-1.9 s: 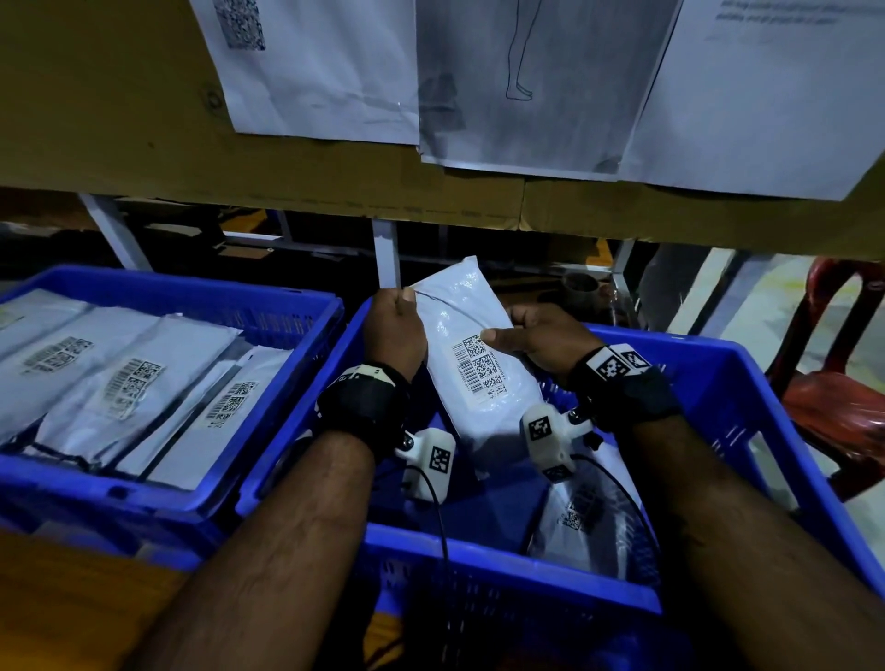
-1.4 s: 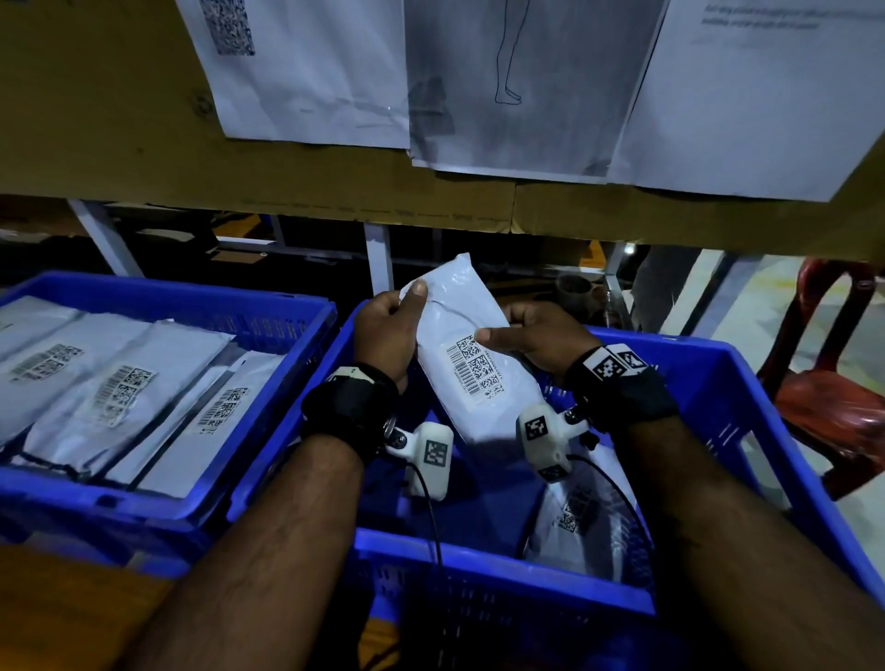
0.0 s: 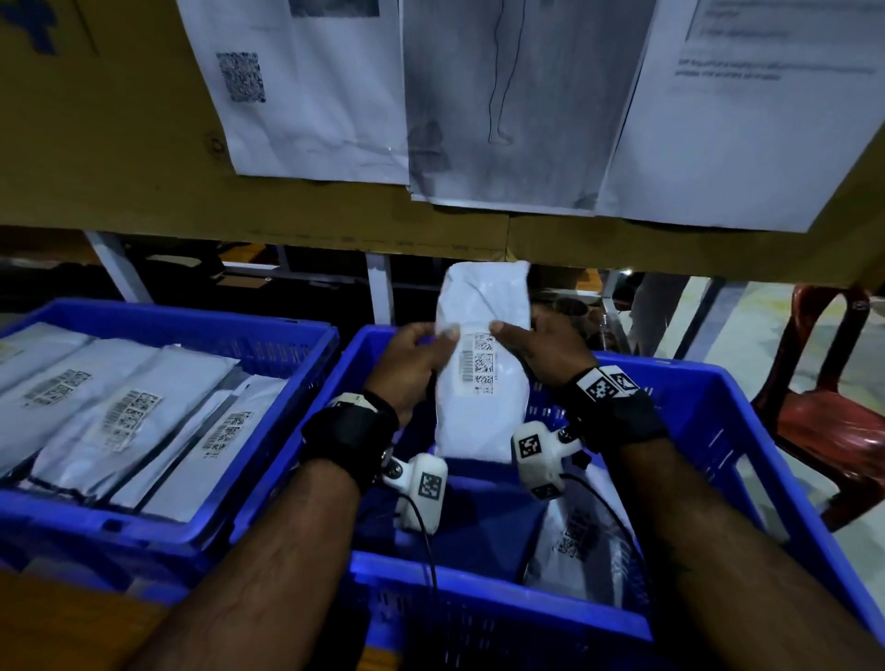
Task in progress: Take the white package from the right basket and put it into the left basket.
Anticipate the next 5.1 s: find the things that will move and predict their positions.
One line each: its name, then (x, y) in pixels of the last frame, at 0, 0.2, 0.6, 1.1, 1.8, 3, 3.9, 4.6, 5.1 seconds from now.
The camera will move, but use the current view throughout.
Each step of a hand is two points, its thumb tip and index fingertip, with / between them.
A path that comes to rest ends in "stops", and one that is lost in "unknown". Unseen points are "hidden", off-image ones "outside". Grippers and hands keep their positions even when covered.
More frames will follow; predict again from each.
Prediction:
white package with barcode label: (481, 362) (488, 344) (368, 328) (179, 381) (213, 445) stops
white package with barcode label: (578, 542) (578, 542) (578, 542) (578, 542) (578, 542) (578, 542) (585, 529) (558, 455) (570, 396)
left hand: (459, 328)/(459, 335) (478, 352)/(472, 340) (334, 341)/(337, 302) (134, 398)/(137, 383) (179, 490)/(197, 437) (184, 447)/(204, 380) (524, 381)/(520, 382) (545, 459)/(525, 440) (532, 421)/(526, 399)
right hand: (493, 324)/(491, 321) (511, 312)/(517, 298) (432, 277)/(443, 238) (255, 313)/(267, 321) (227, 421)/(242, 408) (243, 390)/(264, 376) (562, 441)/(568, 437) (572, 416)/(577, 413) (637, 344)/(622, 345)

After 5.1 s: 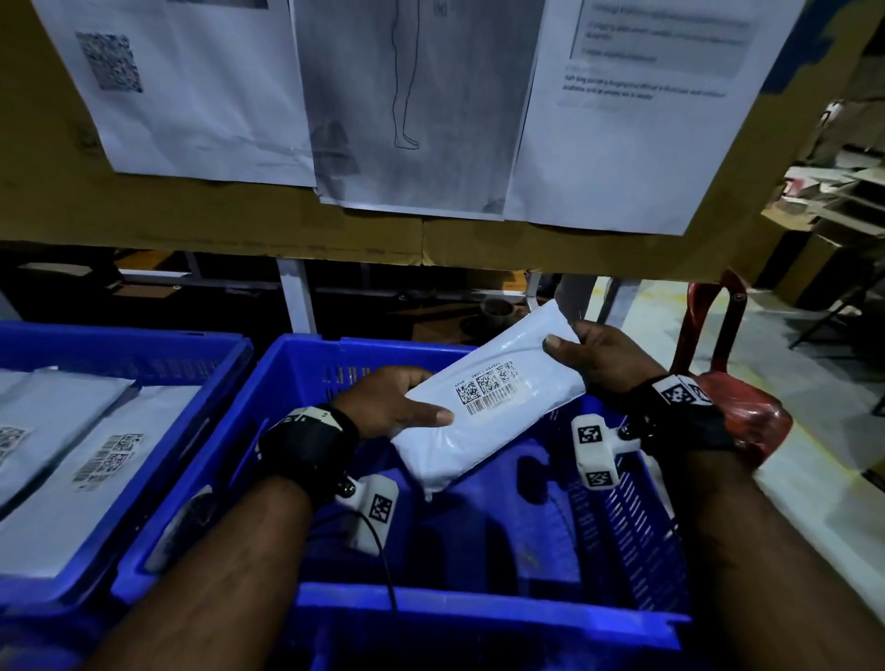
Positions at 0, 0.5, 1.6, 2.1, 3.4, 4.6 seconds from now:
white package with barcode label: (487, 394) (485, 392) (461, 371) (406, 349) (14, 404) outside
left hand: (453, 421)/(448, 400) (445, 406)/(438, 388) (448, 397)/(450, 367) (388, 327)/(379, 306) outside outside
right hand: (547, 341)/(535, 342) (543, 333)/(544, 345) (470, 397)/(460, 381) (471, 403)/(469, 386) (133, 291)/(134, 290) outside/(12, 399)

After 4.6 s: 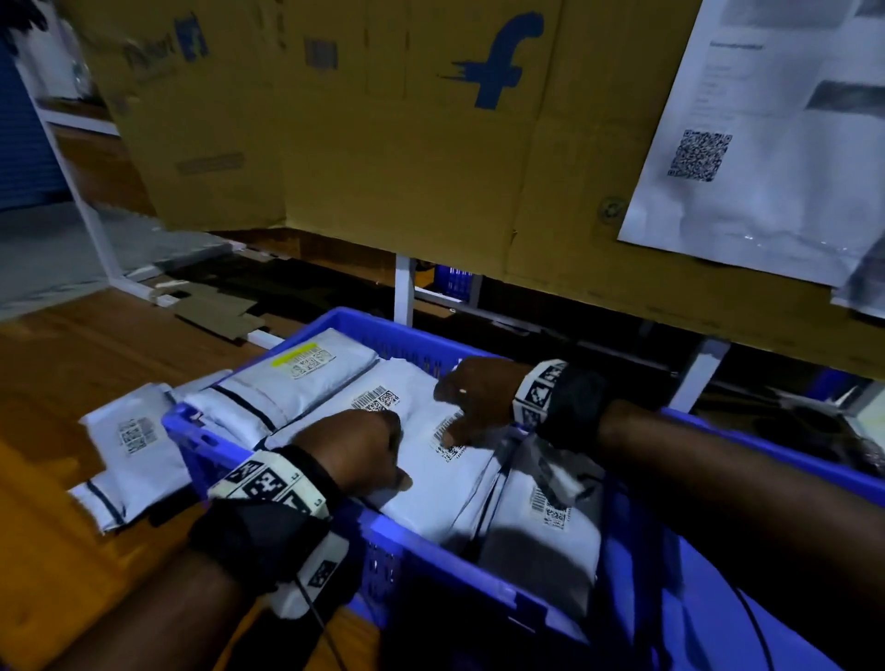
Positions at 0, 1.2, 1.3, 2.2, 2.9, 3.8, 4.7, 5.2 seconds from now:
white package with barcode label: (442, 463) (427, 451) stops
white package with barcode label: (135, 440) (135, 440) (135, 440) (110, 431) (68, 384) (151, 311) (318, 354) (317, 344)
left hand: (410, 480)/(390, 453) (379, 405)/(359, 411) (336, 401)/(317, 416) (62, 461)/(40, 482) (56, 352)/(83, 355) (114, 245)/(135, 236) (270, 357)/(294, 322) (275, 349)/(290, 322)
right hand: (443, 441)/(447, 405) (399, 346)/(417, 334) (368, 322)/(389, 332) (105, 457)/(142, 418) (47, 398)/(70, 384) (160, 356)/(168, 336) (380, 283)/(393, 289) (368, 298)/(387, 283)

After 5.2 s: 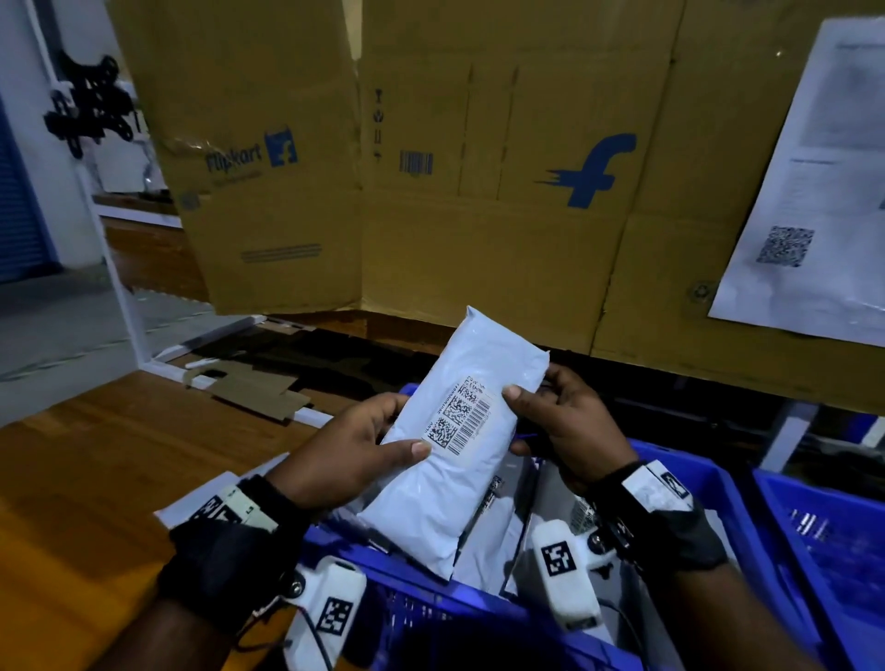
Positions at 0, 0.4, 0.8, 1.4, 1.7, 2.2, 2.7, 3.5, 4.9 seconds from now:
white package with barcode label: (454, 436) (451, 441) (445, 441) (440, 427) (438, 440) (475, 435) (479, 480) (465, 512) (460, 519)
left hand: (428, 447)/(432, 417) (421, 450)/(433, 418) (415, 447)/(426, 414) (372, 378)/(358, 347) (363, 407)/(359, 373) (418, 466)/(401, 462) (441, 515)/(444, 468) (426, 518)/(422, 507) (405, 497)/(376, 480)
right hand: (508, 389)/(514, 370) (505, 395)/(517, 361) (506, 399)/(521, 368) (488, 451)/(461, 417) (484, 416)/(482, 367) (530, 370)/(538, 363) (508, 420)/(513, 422) (443, 506)/(457, 458) (431, 487)/(449, 441)

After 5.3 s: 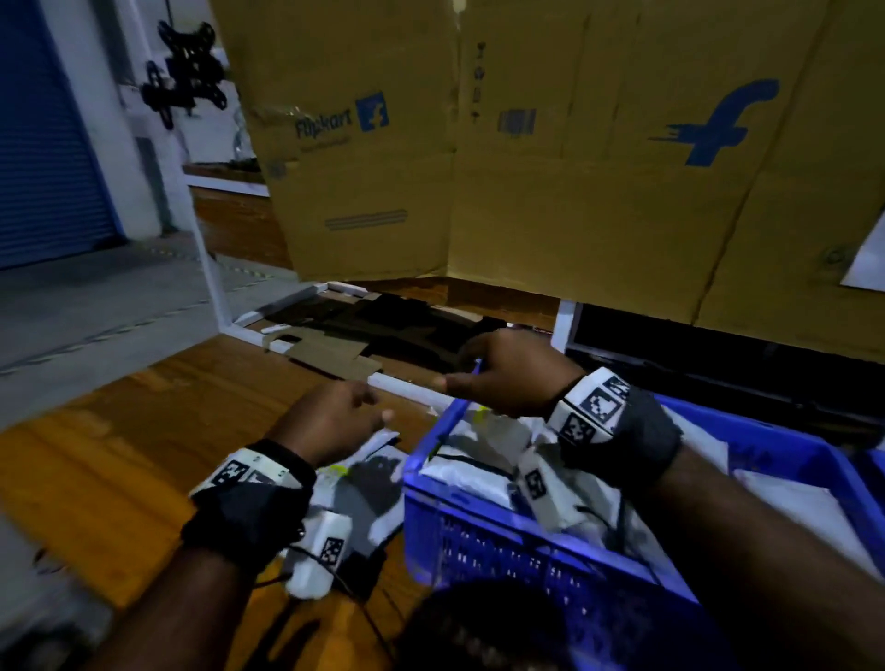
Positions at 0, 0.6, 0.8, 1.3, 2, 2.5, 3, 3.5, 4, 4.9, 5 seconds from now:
white package with barcode label: (599, 476) (649, 469) stops
white package with yellow-striped label: (339, 484) (339, 484) (321, 473) (288, 433) (492, 380) (700, 401) (766, 413) (757, 458) (712, 425) (711, 434) (709, 434)
left hand: (393, 410)/(378, 397) (280, 481)/(275, 465) (279, 485)/(277, 470) (287, 431)/(296, 460) (473, 358)/(477, 330) (713, 427)/(706, 372) (740, 429)/(719, 386) (740, 428)/(741, 397) (710, 383)/(705, 371) (722, 436)/(715, 385) (727, 438)/(717, 390)
right hand: (434, 382)/(459, 380) (301, 508)/(330, 469) (311, 526)/(354, 469) (309, 464)/(326, 436) (502, 381)/(502, 353) (773, 358)/(803, 325) outside (867, 436)/(861, 394) (776, 442)/(773, 459) (790, 385)/(751, 402) (790, 387)/(765, 416)

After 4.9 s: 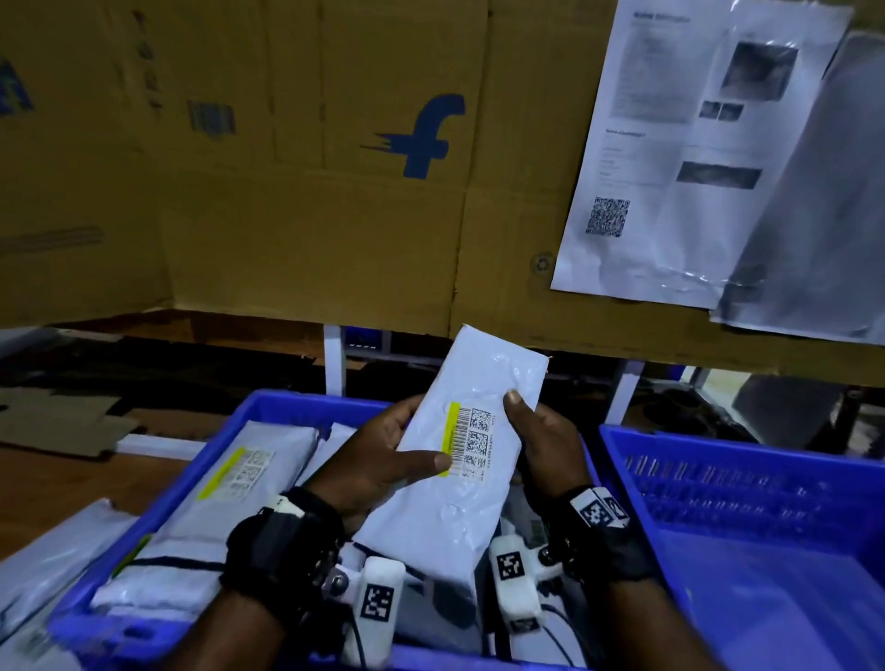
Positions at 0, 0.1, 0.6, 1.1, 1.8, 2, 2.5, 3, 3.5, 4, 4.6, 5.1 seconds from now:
white package with yellow-striped label: (463, 450) (460, 450) (477, 442) (492, 455) (468, 444) (512, 403) (469, 478) (446, 517) (437, 527) (437, 543) (467, 499) (467, 499)
left hand: (452, 461)/(451, 404) (454, 464)/(453, 409) (423, 495)/(437, 440) (324, 473)/(336, 445) (399, 512)/(405, 478) (398, 500)/(403, 466) (427, 511)/(427, 465) (428, 564)/(429, 514) (424, 564)/(404, 540) (399, 514)/(391, 503) outside outside
right hand: (511, 393)/(489, 412) (512, 394)/(498, 426) (530, 390)/(512, 409) (526, 402)/(518, 412) (507, 408)/(509, 421) (555, 369)/(550, 379) (514, 431)/(509, 440) (475, 462)/(496, 396) (415, 554)/(408, 479) (404, 521)/(404, 451) (53, 532)/(80, 543) outside

